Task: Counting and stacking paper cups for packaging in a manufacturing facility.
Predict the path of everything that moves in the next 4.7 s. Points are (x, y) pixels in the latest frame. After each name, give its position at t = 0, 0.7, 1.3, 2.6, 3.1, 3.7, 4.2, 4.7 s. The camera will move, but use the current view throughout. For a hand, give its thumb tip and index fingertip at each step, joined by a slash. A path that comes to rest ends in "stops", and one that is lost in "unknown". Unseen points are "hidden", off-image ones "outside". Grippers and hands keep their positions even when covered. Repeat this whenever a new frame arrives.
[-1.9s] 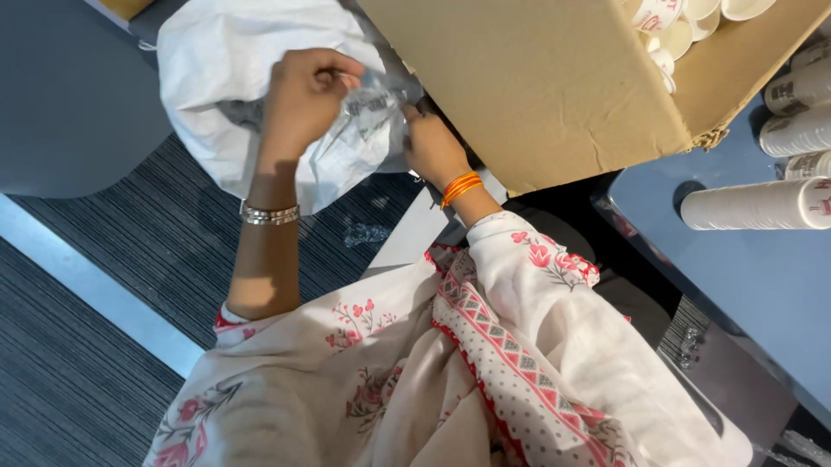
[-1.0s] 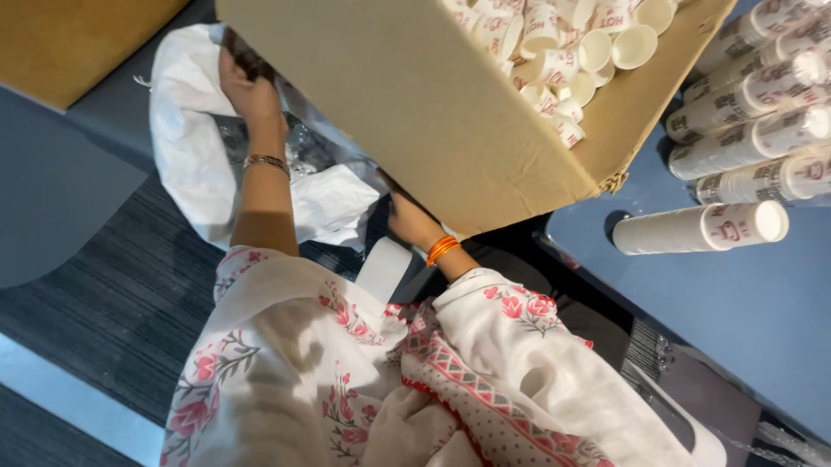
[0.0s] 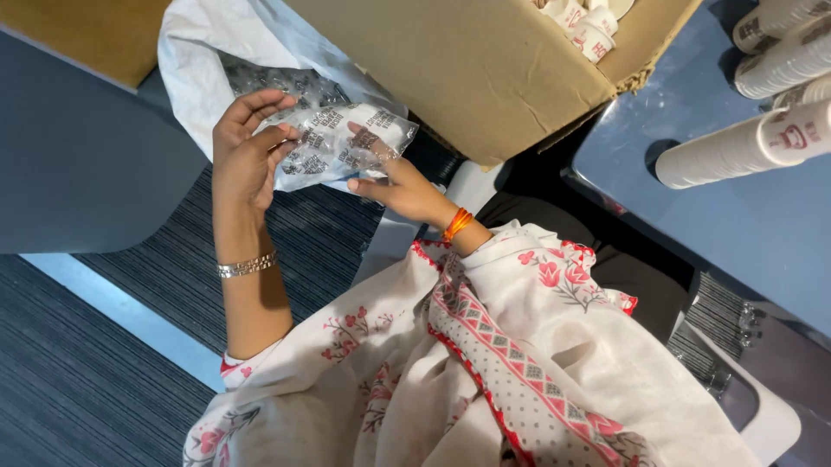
clear plastic sleeve: (338, 140) (791, 207) outside (695, 291) (682, 206) (774, 337) (584, 216) (799, 67)
left hand: (287, 124)/(279, 93) (701, 198)/(693, 115) (700, 216)/(698, 193) (711, 226)/(697, 227) (635, 150)/(657, 135) (688, 210)/(696, 215) (708, 185)/(694, 186) (762, 88)/(733, 121)
right hand: (349, 185)/(349, 124) outside outside (752, 275)/(764, 271) (695, 278)/(703, 274) (759, 328)/(758, 298) (782, 222)/(752, 234) (807, 145)/(784, 175)

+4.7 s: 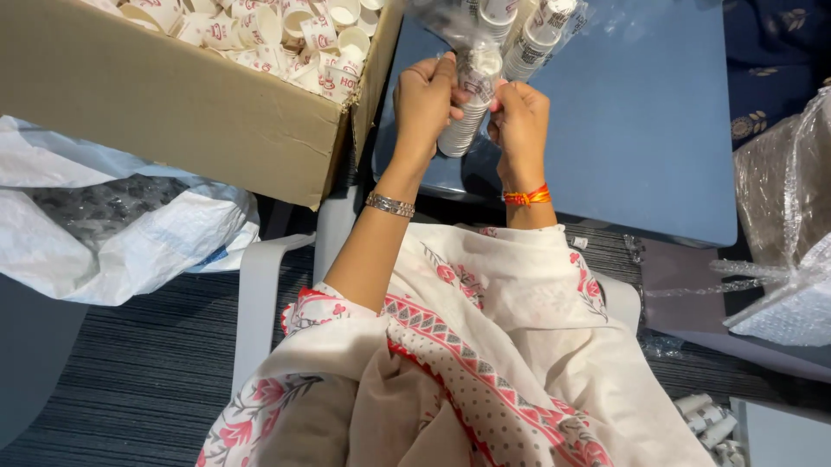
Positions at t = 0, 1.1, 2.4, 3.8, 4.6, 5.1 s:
clear plastic sleeve: (461, 32) (541, 173) (491, 175) (535, 46) (537, 0) outside
stack of paper cups: (469, 104) (529, 169) (491, 179) (530, 51) (535, 3) outside
wrapped stack of paper cups: (493, 19) (493, 19) (493, 19) (493, 19) outside outside
left hand: (449, 54)/(450, 83) (452, 105)/(458, 127) (475, 138)/(468, 134) (485, 92)/(442, 27) (489, 53)/(436, 12) (486, 50)/(435, 19)
right hand: (501, 82)/(499, 108) (465, 132)/(467, 134) (492, 107)/(490, 107) (490, 83)/(539, 64) (495, 47)/(545, 35) (489, 54)/(539, 33)

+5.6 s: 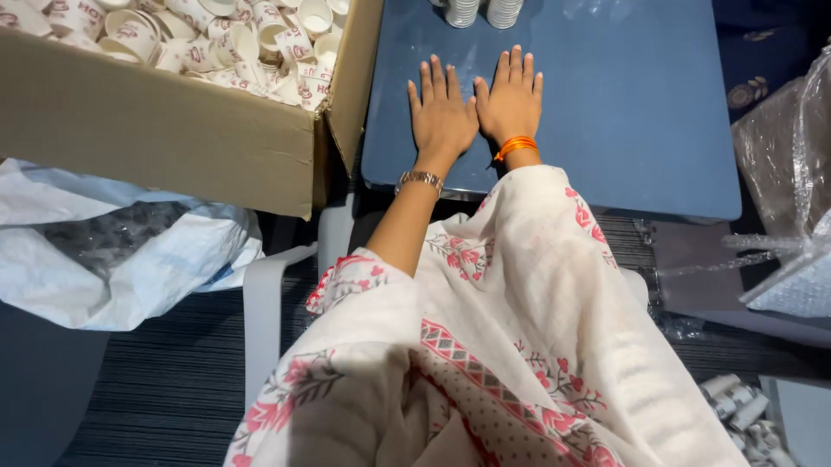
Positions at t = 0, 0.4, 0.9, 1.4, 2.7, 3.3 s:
white paper cup with red print: hidden hidden hidden hidden (260, 46) (284, 57)
left hand: (473, 108)/(446, 75) (562, 202)/(538, 167) (522, 274)/(528, 248) (344, 96)/(332, 89) (293, 58)/(242, 15) (312, 62)/(278, 30)
right hand: (477, 84)/(508, 55) (479, 91)/(507, 62) (526, 66)/(514, 62) (390, 107)/(382, 97) (331, 124)/(338, 113) (319, 60)/(319, 58)

